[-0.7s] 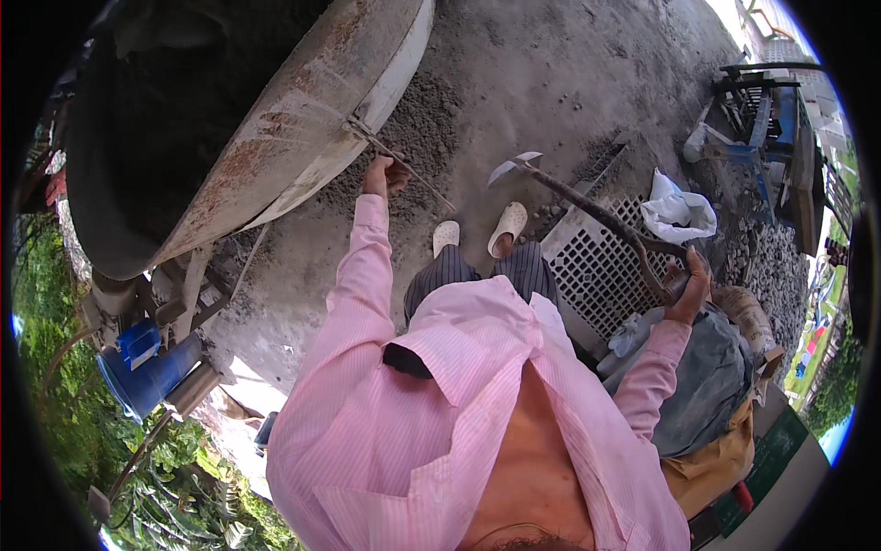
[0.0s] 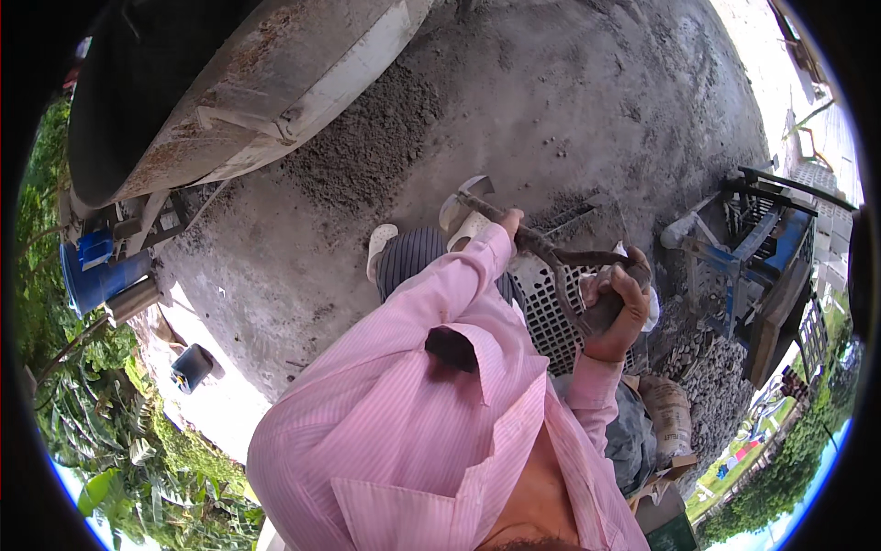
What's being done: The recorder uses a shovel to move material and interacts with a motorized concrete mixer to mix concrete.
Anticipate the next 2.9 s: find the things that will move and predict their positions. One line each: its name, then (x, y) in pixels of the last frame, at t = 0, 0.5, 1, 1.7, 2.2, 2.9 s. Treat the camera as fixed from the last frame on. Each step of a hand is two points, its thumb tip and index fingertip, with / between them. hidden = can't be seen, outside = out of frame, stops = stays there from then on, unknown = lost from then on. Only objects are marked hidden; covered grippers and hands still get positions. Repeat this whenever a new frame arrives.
D-handled shovel: (530, 241) (530, 169) (625, 124) (679, 134) (725, 110) (681, 10)
left hand: (513, 200)/(516, 218) (520, 148)/(517, 158) (595, 111)/(596, 121) (648, 126)/(642, 134) (698, 114)/(698, 123) (565, 42)/(563, 48)
right hand: (616, 273)/(624, 245) (610, 230)/(616, 217) (709, 166)/(707, 154) (751, 159)/(746, 159) (771, 106)/(769, 100) (726, 6)/(718, 7)

